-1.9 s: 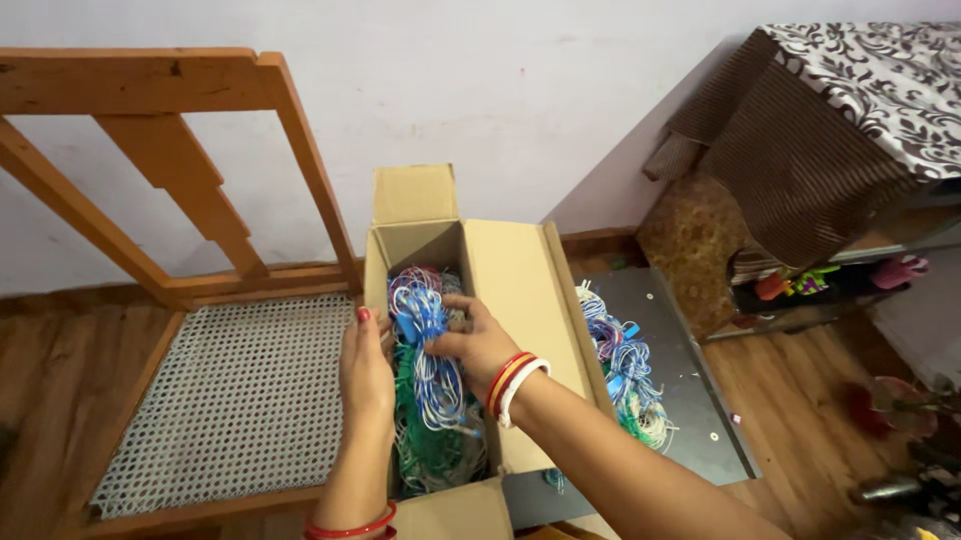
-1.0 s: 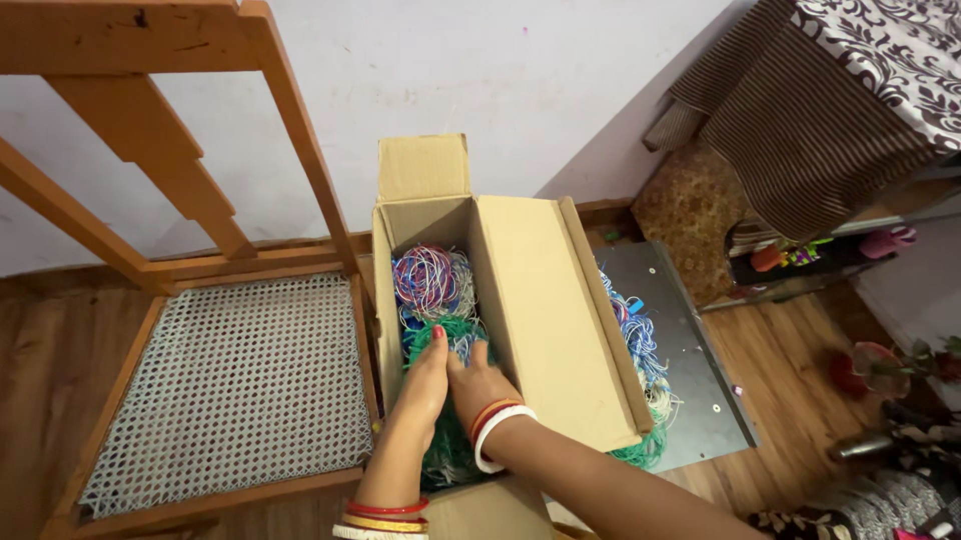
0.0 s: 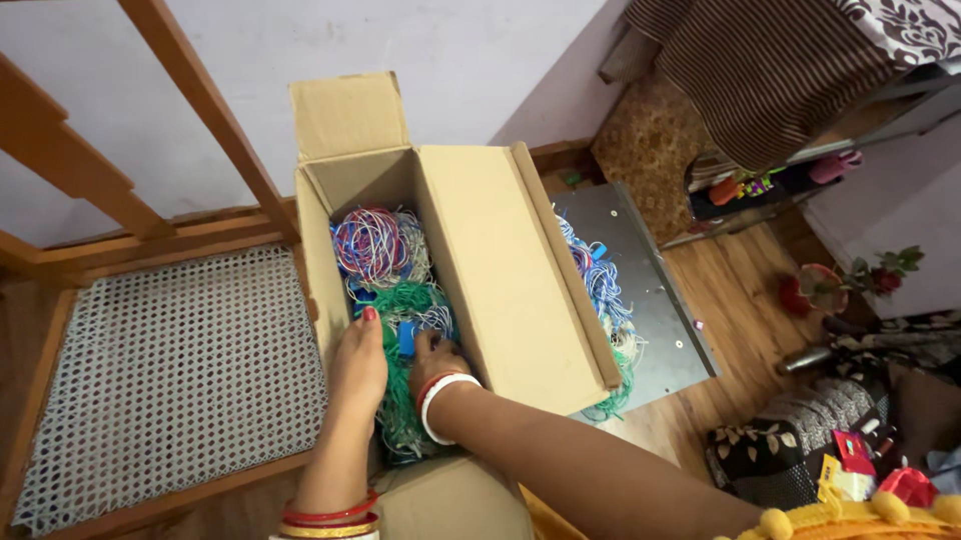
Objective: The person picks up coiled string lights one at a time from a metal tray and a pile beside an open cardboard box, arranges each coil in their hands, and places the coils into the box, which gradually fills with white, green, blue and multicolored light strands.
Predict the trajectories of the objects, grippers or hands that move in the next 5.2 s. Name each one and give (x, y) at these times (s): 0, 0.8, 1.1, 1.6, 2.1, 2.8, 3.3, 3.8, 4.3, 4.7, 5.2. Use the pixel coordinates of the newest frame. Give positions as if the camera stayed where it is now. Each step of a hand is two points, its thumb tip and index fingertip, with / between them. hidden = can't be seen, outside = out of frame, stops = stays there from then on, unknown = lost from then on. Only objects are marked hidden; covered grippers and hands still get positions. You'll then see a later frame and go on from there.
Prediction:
blue and white string light coil: hidden (592, 311) (592, 311) (592, 311) (592, 311) (592, 311) (592, 311) (592, 311) (592, 311) (579, 317) (629, 293)
left hand: (367, 311)/(374, 318) (334, 282)/(357, 280) (343, 270)/(360, 259) (355, 254)/(352, 242) (431, 226)/(421, 207) (610, 197)/(608, 190) (612, 217)/(609, 215) (575, 244)/(558, 237) (562, 270)/(537, 260) (561, 285)/(537, 276) (579, 266)/(555, 256)
right hand: (434, 382)/(438, 355) (371, 338)/(365, 301) (380, 304)/(376, 275) (409, 295)/(401, 254) (477, 274)/(460, 239) (661, 208)/(641, 207) (658, 226)/(646, 230) (614, 267)/(608, 270) (573, 328)/(571, 312) (557, 335)/(554, 316) (602, 305)/(597, 302)

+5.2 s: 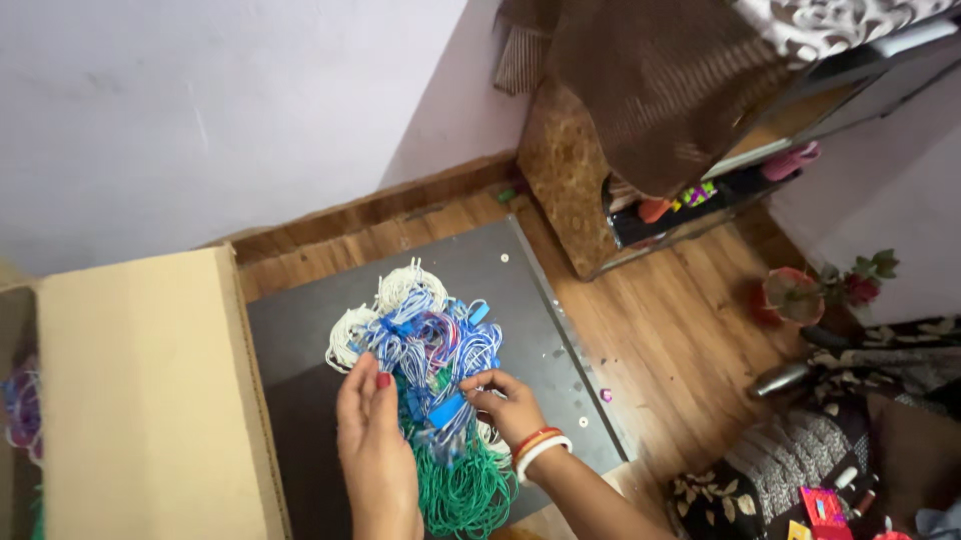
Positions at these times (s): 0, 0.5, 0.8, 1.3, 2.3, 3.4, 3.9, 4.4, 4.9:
blue and white string light coil: (447, 414) (472, 373) (429, 383) outside outside outside outside outside outside
left hand: (381, 381)/(368, 358) (378, 324)/(402, 284) (335, 286)/(362, 223) (220, 338)/(288, 237) (267, 371)/(252, 261) (265, 404)/(309, 282) (221, 432)/(264, 305) (69, 429)/(135, 309) outside
right hand: (470, 393)/(465, 387) (502, 313)/(496, 258) (489, 299)/(492, 191) (425, 401)/(419, 210) (350, 488)/(374, 221) (364, 470)/(373, 263) (331, 470)/(312, 293) (118, 489)/(179, 289) outside

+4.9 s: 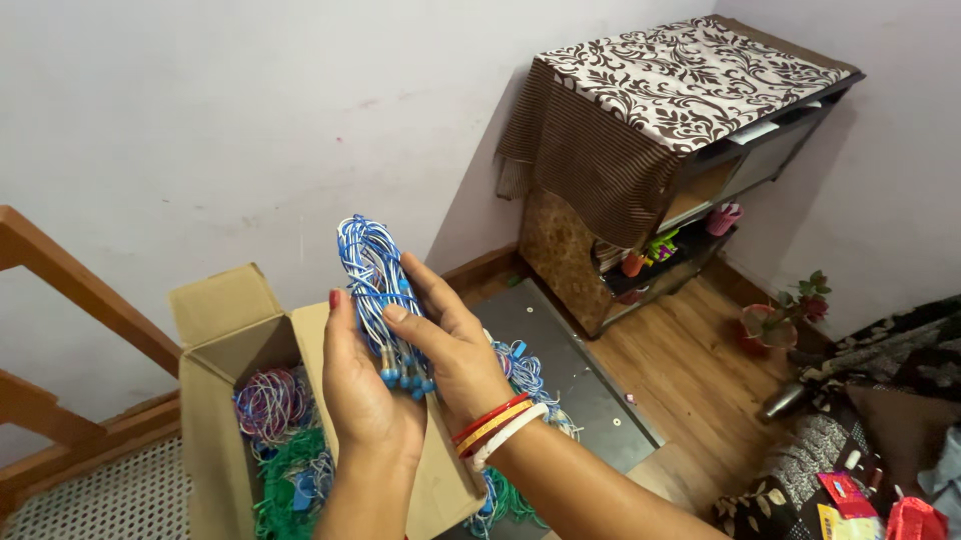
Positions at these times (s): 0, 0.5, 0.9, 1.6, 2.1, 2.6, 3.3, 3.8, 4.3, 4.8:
blue and white string light coil: (381, 303) (330, 328) (300, 382) (291, 426) (307, 431) (278, 436) (274, 438) (261, 454) stops
left hand: (332, 299)/(380, 271) (252, 321)/(335, 286) (211, 369)/(305, 343) (226, 449)/(225, 418) (225, 452)/(226, 423) (212, 465)/(218, 437) (218, 463)/(214, 439) (277, 407)/(281, 391) (445, 313)/(450, 304) (482, 372)/(479, 365)
right hand: (392, 312)/(395, 261) (326, 344)/(345, 286) (279, 401)/(305, 338) (279, 454)/(302, 396) (296, 457)/(316, 401) (283, 488)/(287, 432) (275, 499)/(275, 445) (298, 415)/(296, 405) (480, 306)/(472, 310) (520, 354)/(517, 361)

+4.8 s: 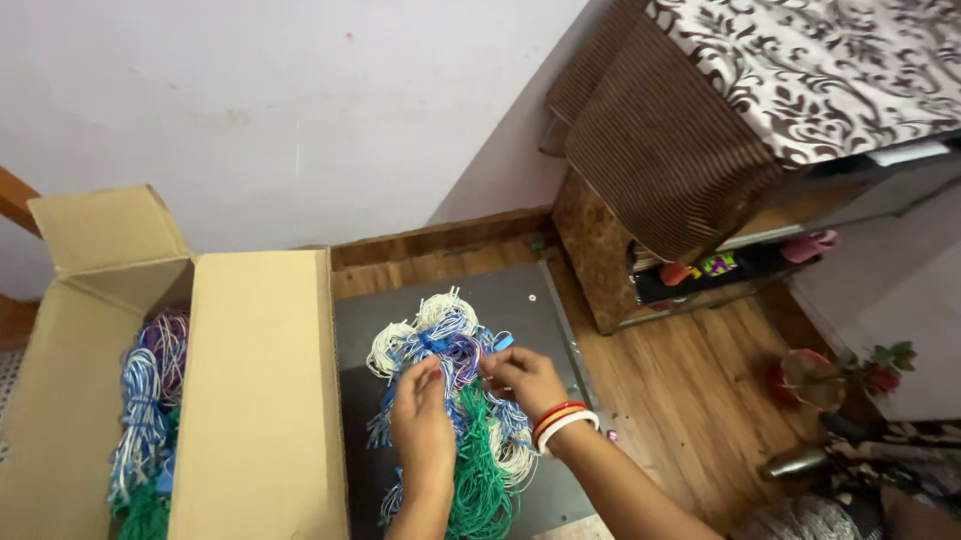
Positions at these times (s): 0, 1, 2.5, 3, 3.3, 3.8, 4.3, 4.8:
blue and white string light coil: (449, 382) (454, 389) (293, 434) (277, 417) (288, 426) (331, 373) (358, 319) (356, 313)
left hand: (435, 374)/(437, 361) (402, 423)/(382, 398) (242, 399)/(262, 350) (207, 403)/(227, 348) (196, 397)/(228, 348) (238, 345)/(285, 314) (273, 292)/(320, 264) (282, 305)/(326, 265)
right hand: (490, 361)/(485, 366) (441, 418)/(465, 402) (284, 413)/(275, 400) (274, 422)/(282, 359) (333, 413)/(267, 387) (379, 355)/(289, 353) (402, 302)/(328, 314) (397, 308)/(357, 303)

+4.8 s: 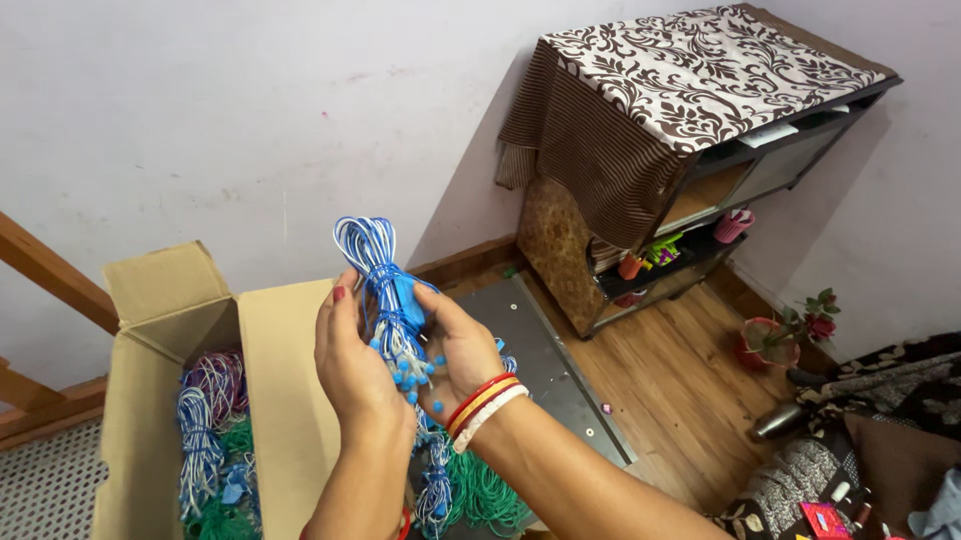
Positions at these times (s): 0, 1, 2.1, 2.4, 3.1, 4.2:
blue and white string light coil: (389, 297) (297, 336) (251, 368) (242, 376) (241, 383) (270, 354)
left hand: (337, 293)/(360, 266) (227, 332)/(256, 300) (129, 384)/(152, 359) (144, 389)/(155, 367) (157, 403)/(154, 378) (161, 421)/(144, 388)
right hand: (421, 283)/(390, 287) (297, 341)/(299, 325) (246, 365)/(271, 352) (239, 379)/(267, 364) (240, 393)/(266, 352) (280, 383)/(281, 366)

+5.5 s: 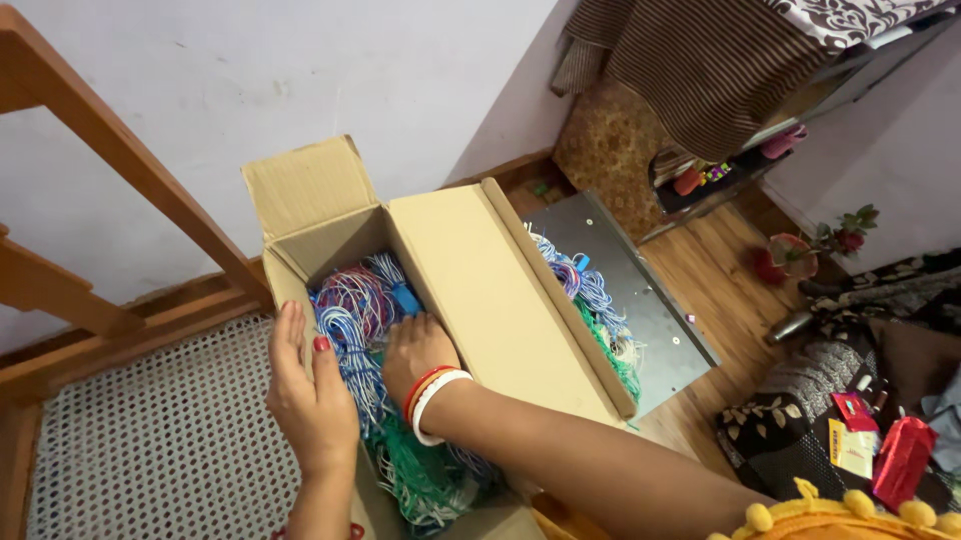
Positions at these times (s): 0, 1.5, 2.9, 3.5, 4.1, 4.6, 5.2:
blue and white string light coil: (401, 300) (426, 322) (426, 322) (426, 322) hidden hidden hidden
left hand: (320, 342)/(289, 305) (329, 333)/(298, 295) (306, 349)/(264, 314) (322, 320)/(272, 283) (514, 295)/(463, 252) (638, 279)/(603, 248) (572, 335)/(553, 317)
right hand: (398, 359)/(401, 320) (411, 402)/(404, 386) (382, 388)/(374, 310) (415, 389)/(422, 261) (605, 319)/(596, 217) (678, 288)/(652, 270) (648, 301)/(633, 297)

